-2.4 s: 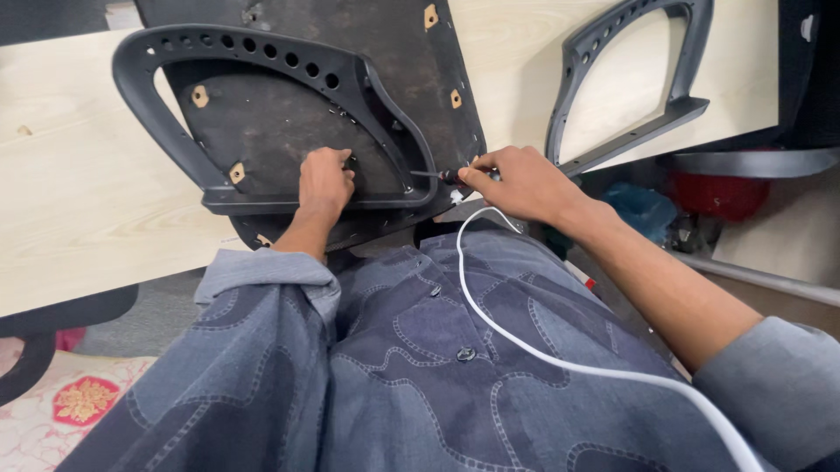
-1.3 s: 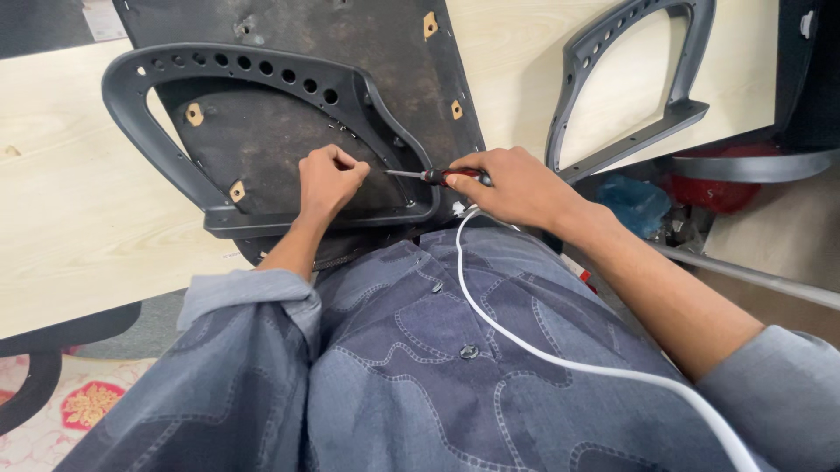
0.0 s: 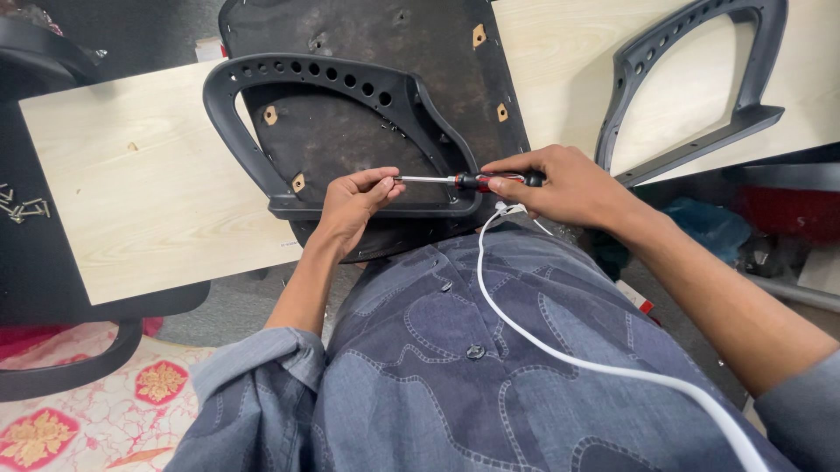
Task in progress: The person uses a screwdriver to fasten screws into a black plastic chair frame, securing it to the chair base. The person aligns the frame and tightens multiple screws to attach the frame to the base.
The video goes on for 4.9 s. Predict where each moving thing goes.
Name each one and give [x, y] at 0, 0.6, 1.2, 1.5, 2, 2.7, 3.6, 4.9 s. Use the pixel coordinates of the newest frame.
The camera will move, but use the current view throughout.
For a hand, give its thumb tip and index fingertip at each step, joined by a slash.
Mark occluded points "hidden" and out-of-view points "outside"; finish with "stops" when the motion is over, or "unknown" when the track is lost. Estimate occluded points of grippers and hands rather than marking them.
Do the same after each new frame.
black plastic armrest frame: [332, 73] [332, 73] [337, 72] [331, 72] [373, 53] [420, 62] [431, 84] [467, 103]
red and black screwdriver: [472, 181] [477, 176] [499, 176] [502, 176] [491, 168] [501, 174] [507, 169] [462, 169]
small metal screw: [396, 178] [401, 163] [425, 164] [425, 164] [408, 156] [425, 163] [435, 162] [428, 181]
left hand: [390, 180]/[398, 172] [396, 169]/[399, 149] [400, 225]/[407, 203] [387, 212]/[393, 205] [364, 225]/[376, 214] [320, 214]/[328, 214] [441, 212]/[411, 186] [437, 202]/[429, 179]
right hand: [490, 189]/[484, 173] [500, 196]/[493, 171] [520, 190]/[516, 172] [524, 188]/[518, 168] [516, 180]/[507, 159] [523, 186]/[515, 164] [525, 181]/[522, 161] [461, 174]/[467, 159]

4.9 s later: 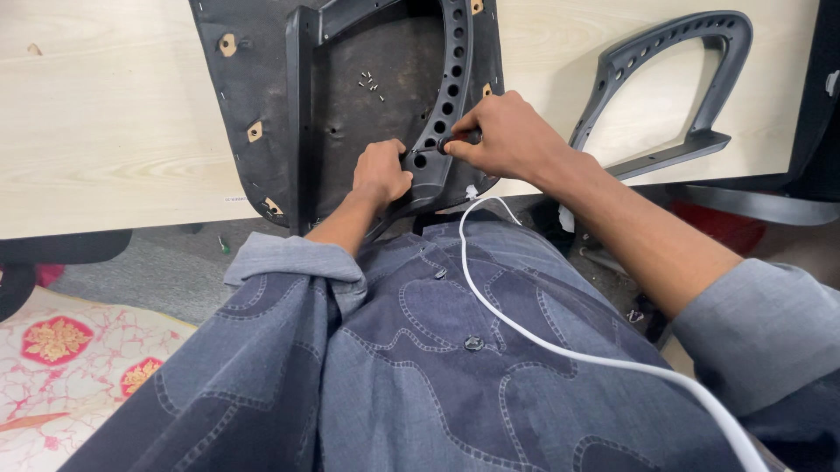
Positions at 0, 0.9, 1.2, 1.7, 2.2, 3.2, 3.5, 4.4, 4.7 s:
red and black screwdriver: [449, 143] [432, 148] [430, 159] [439, 153] [437, 151] [436, 144] [430, 134] [420, 144] [419, 148]
small metal screw: [411, 151] [405, 158] [400, 158] [400, 157] [399, 155] [398, 157] [393, 157] [392, 159] hidden
right hand: [449, 148]/[455, 132] [436, 150]/[450, 138] [434, 163]/[446, 155] [443, 155]/[458, 145] [440, 153]/[454, 150] [433, 107]/[466, 155] [434, 152]/[437, 115] [444, 151]/[435, 139] [418, 145]/[459, 171]

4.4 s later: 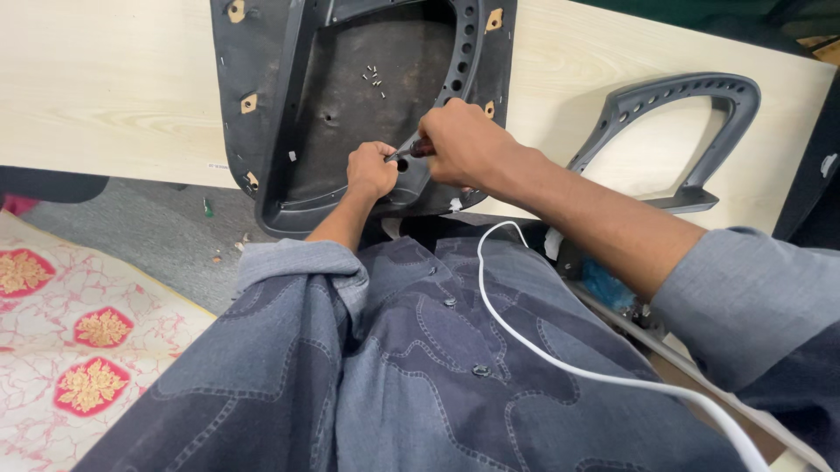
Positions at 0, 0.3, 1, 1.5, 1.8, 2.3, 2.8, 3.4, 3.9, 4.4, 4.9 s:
black plastic armrest frame: [463, 68] [457, 87] [457, 88] [461, 90] stops
red and black screwdriver: [420, 148] [418, 152] [426, 159] [415, 167] [428, 176] [425, 172] [438, 174] [428, 173] stops
right hand: [442, 160]/[435, 146] [417, 150]/[454, 182] [439, 156]/[454, 190] [425, 170]/[459, 170] [447, 194]/[433, 182] [430, 166]/[428, 187] [444, 160]/[438, 177] [439, 193]/[446, 188] [424, 177]/[416, 189] [429, 188]/[447, 209] [427, 191]/[441, 191]

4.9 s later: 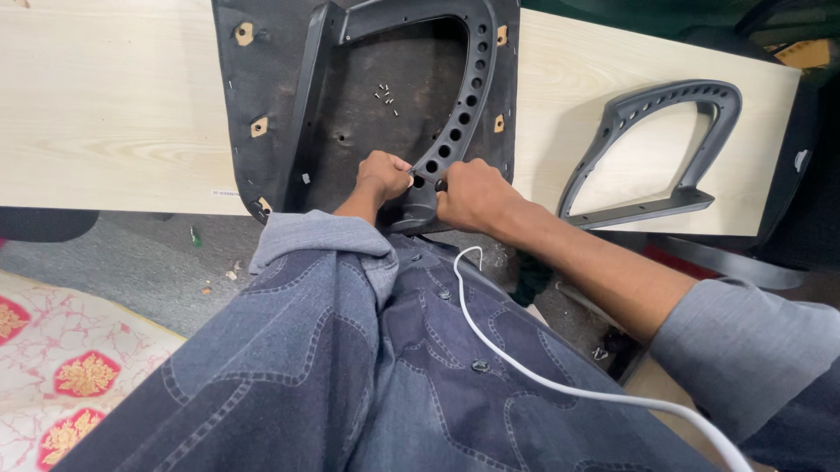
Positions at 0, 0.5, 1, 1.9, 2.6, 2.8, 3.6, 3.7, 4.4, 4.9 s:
red and black screwdriver: [441, 186] [449, 187] [440, 184] [442, 196] [440, 183] [436, 188] [427, 175] [428, 173] [435, 168] [422, 161]
right hand: [441, 198]/[454, 197] [453, 176]/[446, 189] [463, 206]/[457, 193] [434, 178]/[433, 200] [440, 196]/[440, 201] [432, 185]/[433, 199] [441, 202]/[448, 193] [441, 196]/[448, 211] [451, 160]/[452, 175] [443, 188]/[446, 180]

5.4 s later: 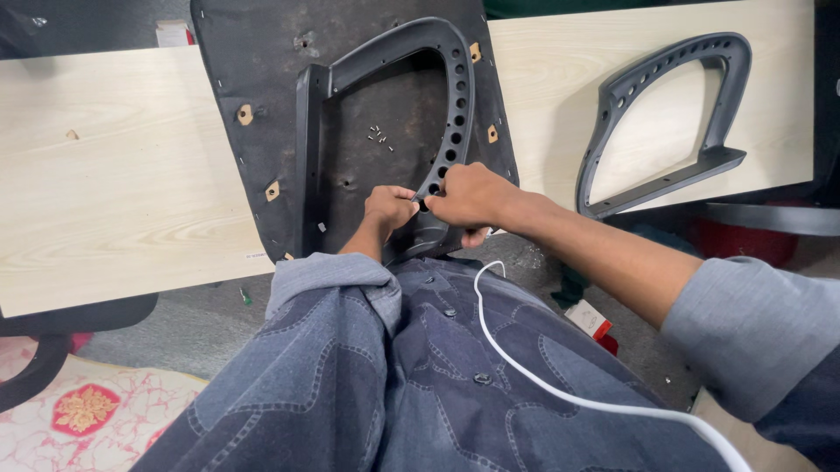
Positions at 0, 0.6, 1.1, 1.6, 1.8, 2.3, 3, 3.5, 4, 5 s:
right hand: [434, 199]/[457, 217] [451, 223]/[460, 222] [443, 221]/[457, 215] [441, 206]/[453, 207] [439, 202]/[457, 221] [458, 218]/[458, 203] [444, 215]/[470, 235] [454, 233]/[456, 218] [446, 219]/[473, 232] [437, 217]/[452, 209]

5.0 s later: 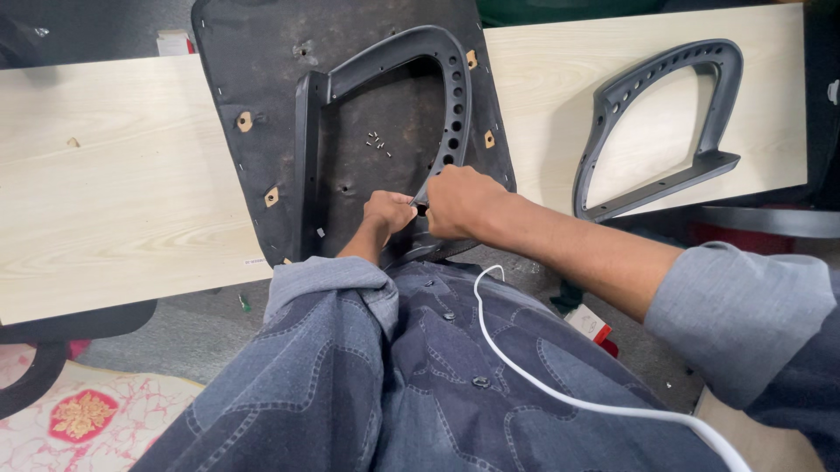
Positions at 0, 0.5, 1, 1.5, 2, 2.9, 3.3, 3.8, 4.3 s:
right hand: [435, 216]/[451, 208] [438, 216]/[452, 210] [454, 205]/[456, 201] [443, 218]/[466, 224] [448, 226]/[448, 213] [444, 226]/[446, 210] [437, 209]/[459, 224] [445, 224]/[443, 205] [451, 216]/[450, 203]

